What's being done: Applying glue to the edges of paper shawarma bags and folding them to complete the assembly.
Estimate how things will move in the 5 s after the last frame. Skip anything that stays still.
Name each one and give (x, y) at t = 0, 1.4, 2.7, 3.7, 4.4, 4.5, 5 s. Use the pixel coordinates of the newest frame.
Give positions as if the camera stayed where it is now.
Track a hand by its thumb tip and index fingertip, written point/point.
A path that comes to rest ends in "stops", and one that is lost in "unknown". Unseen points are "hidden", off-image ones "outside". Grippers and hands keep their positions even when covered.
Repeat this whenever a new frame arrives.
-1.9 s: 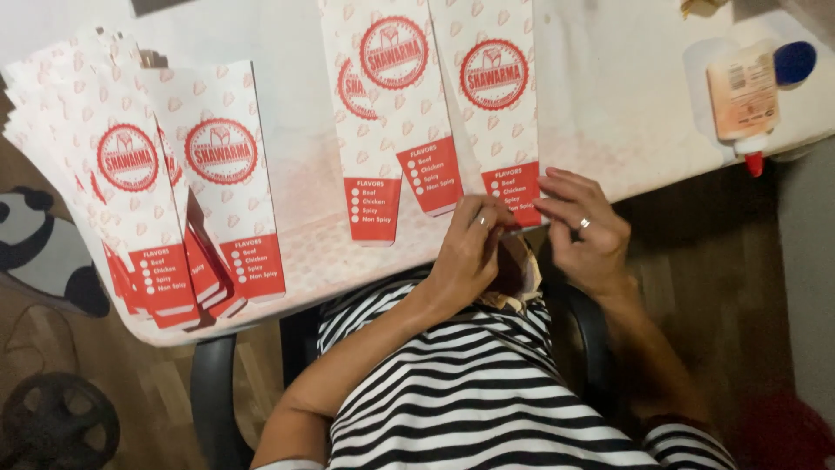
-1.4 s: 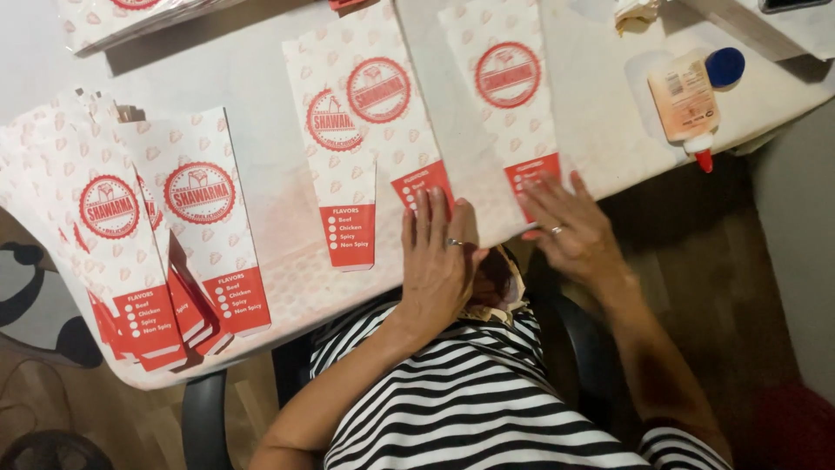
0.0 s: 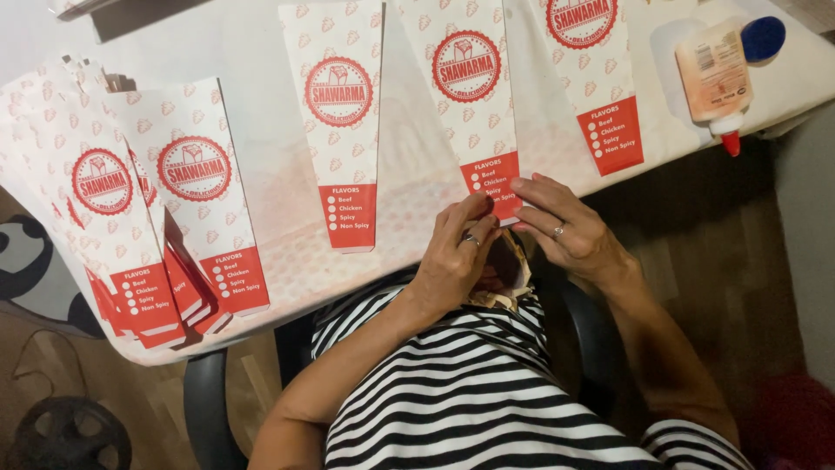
red and white shawarma bag: (472, 91) (509, 78) (540, 63) stops
red and white shawarma bag: (341, 117) (341, 117) (344, 116) (405, 117) (406, 117) (405, 115) (447, 103)
left hand: (498, 224)/(490, 215) (538, 200)/(539, 162) (347, 207)/(327, 170) (449, 247)/(443, 236) (449, 233)/(440, 222) (438, 232)/(439, 216) (483, 224)/(476, 184)
right hand: (509, 222)/(510, 211) (605, 168)/(611, 136) (563, 181)/(564, 158) (453, 243)/(449, 236) (453, 228)/(456, 224) (459, 225)/(455, 223) (564, 183)/(571, 153)

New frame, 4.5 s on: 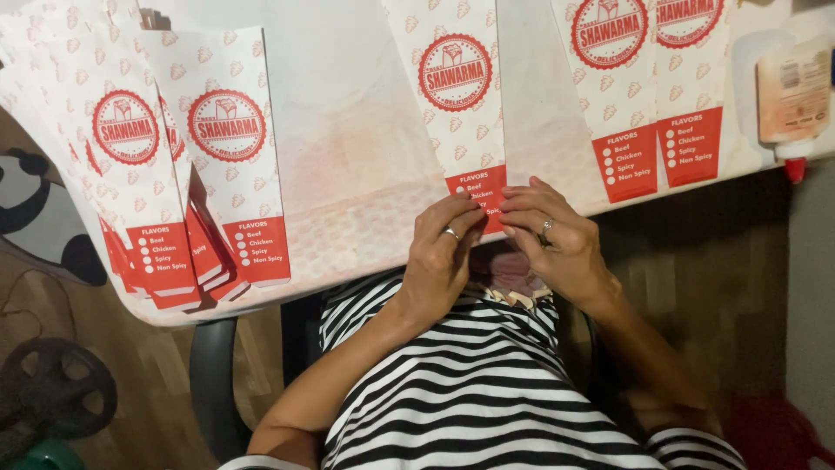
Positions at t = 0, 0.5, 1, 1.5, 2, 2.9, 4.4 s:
red and white shawarma bag: (459, 99) (505, 92) (547, 78) stops
red and white shawarma bag: (232, 150) (232, 150) (232, 150) (232, 150) (275, 148) (394, 118) (407, 117)
red and white shawarma bag: (132, 155) (132, 155) (132, 155) (132, 155) (194, 156) (302, 119) (302, 119)
left hand: (478, 228)/(482, 211) (525, 224)/(524, 182) (569, 198)/(571, 162) (394, 146)/(383, 122) (280, 185)/(219, 144) (427, 257)/(426, 241) (435, 245)/(436, 212)
right hand: (502, 223)/(498, 221) (616, 192)/(631, 162) (612, 192)/(629, 166) (616, 193)/(637, 168) (524, 181)/(523, 162) (442, 256)/(435, 218) (474, 229)/(463, 225)

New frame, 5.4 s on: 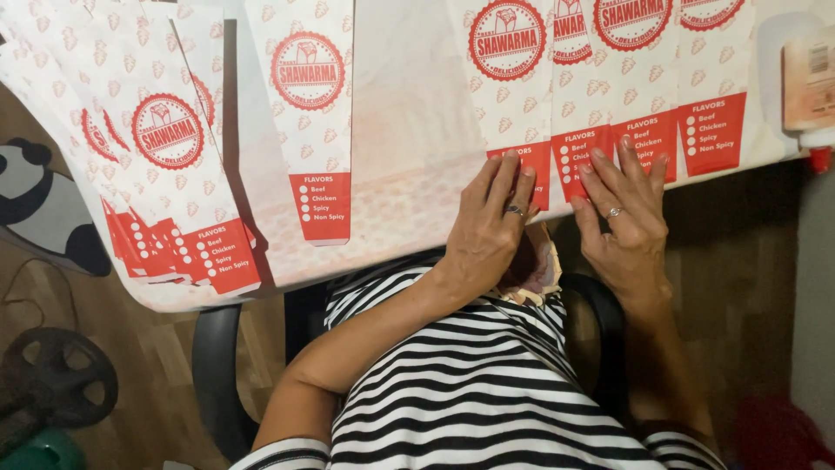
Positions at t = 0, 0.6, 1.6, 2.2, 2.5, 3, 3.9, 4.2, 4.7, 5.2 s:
red and white shawarma bag: (311, 99) (311, 99) (424, 77) (437, 75) (432, 76) (438, 78) (442, 86) stops
left hand: (539, 202)/(529, 169) (550, 199)/(536, 168) (436, 166)/(429, 123) (459, 214)/(450, 166) (489, 203)/(462, 162) (509, 224)/(472, 171) (477, 234)/(466, 219) (471, 235)/(466, 228) (459, 221)/(461, 221) (465, 220)/(473, 184)
right hand: (571, 195)/(581, 168) (574, 196)/(583, 168) (522, 206)/(516, 180) (524, 206)/(519, 176) (522, 207)/(517, 178) (523, 206)/(524, 175) (476, 228)/(477, 210) (479, 228)/(482, 220) (484, 217)/(488, 215) (534, 203)/(532, 180)

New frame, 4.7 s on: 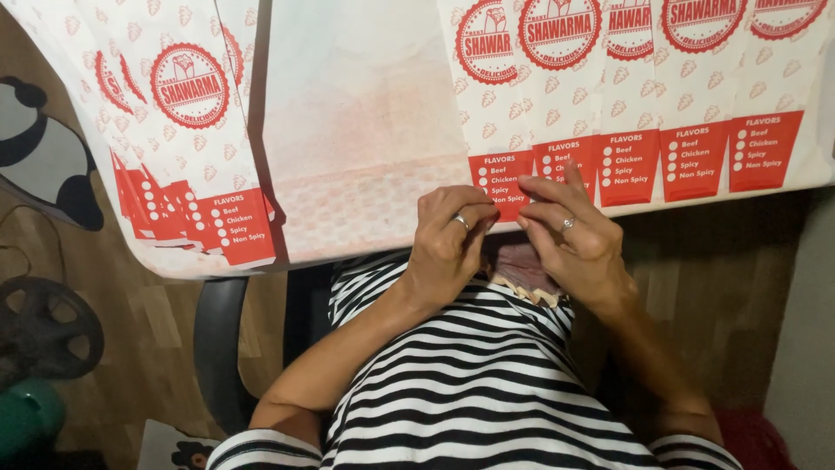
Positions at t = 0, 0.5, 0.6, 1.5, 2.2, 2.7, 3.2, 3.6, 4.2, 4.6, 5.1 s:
red and white shawarma bag: (201, 115) (201, 115) (201, 115) (191, 127) (408, 98) (439, 84) (430, 72) (429, 75) stops
left hand: (491, 214)/(493, 214) (496, 213)/(511, 177) (500, 214)/(513, 176) (244, 195)/(190, 157) (409, 148)/(398, 134) (421, 144)/(379, 95) (431, 127)/(405, 110) (428, 132)/(408, 124) (462, 234)/(452, 199) (460, 232)/(452, 197) (447, 239)/(441, 211)
right hand: (517, 213)/(522, 211) (571, 203)/(574, 180) (557, 207)/(561, 185) (494, 219)/(498, 186) (498, 222)/(501, 184) (508, 218)/(505, 188) (504, 220)/(504, 187) (504, 219)/(504, 188) (539, 210)/(557, 172) (531, 205)/(543, 171) (449, 237)/(446, 211)

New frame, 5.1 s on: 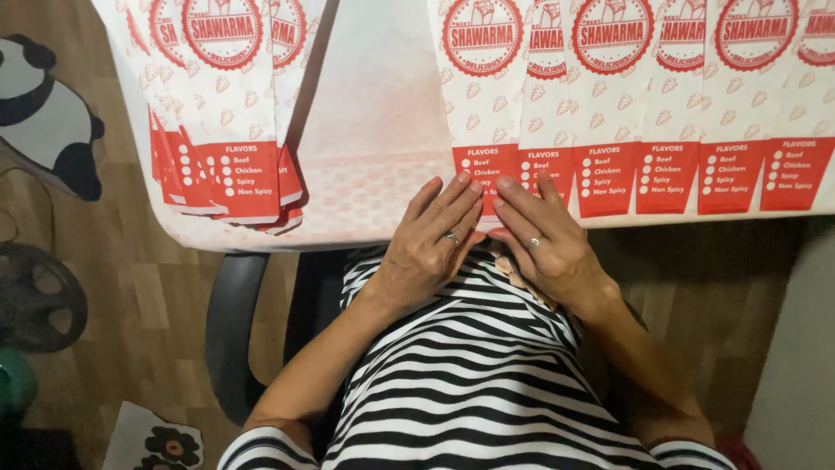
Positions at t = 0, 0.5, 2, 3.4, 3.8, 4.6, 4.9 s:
red and white shawarma bag: (230, 63) (230, 63) (248, 73) (400, 71) (407, 68) (412, 77) (399, 82)
left hand: (487, 231)/(484, 203) (480, 229)/(479, 219) (268, 134)/(268, 128) (406, 148)/(356, 114) (402, 131)/(371, 107) (422, 143)/(404, 127) (412, 155)/(402, 148)
right hand: (487, 229)/(490, 203) (495, 227)/(497, 218) (495, 216)/(476, 200) (495, 219)/(474, 198) (498, 216)/(471, 189) (453, 229)/(432, 208) (422, 239)/(419, 216)

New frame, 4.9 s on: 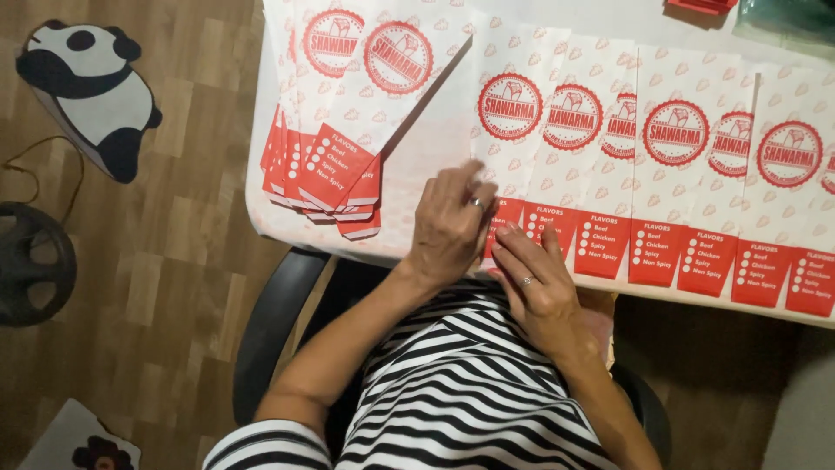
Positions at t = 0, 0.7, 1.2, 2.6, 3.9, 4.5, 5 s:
red and white shawarma bag: (505, 133) (507, 140) (508, 140) (508, 135) (567, 145) stops
left hand: (499, 194)/(491, 187) (479, 272)/(479, 263) (481, 258)/(479, 257) (476, 244)/(475, 245) (474, 200)/(436, 175) (449, 198)/(420, 153) (459, 204)/(422, 164)
right hand: (488, 270)/(492, 248) (489, 270)/(490, 258) (495, 264)/(499, 260) (503, 256)/(505, 251) (480, 266)/(481, 233) stops

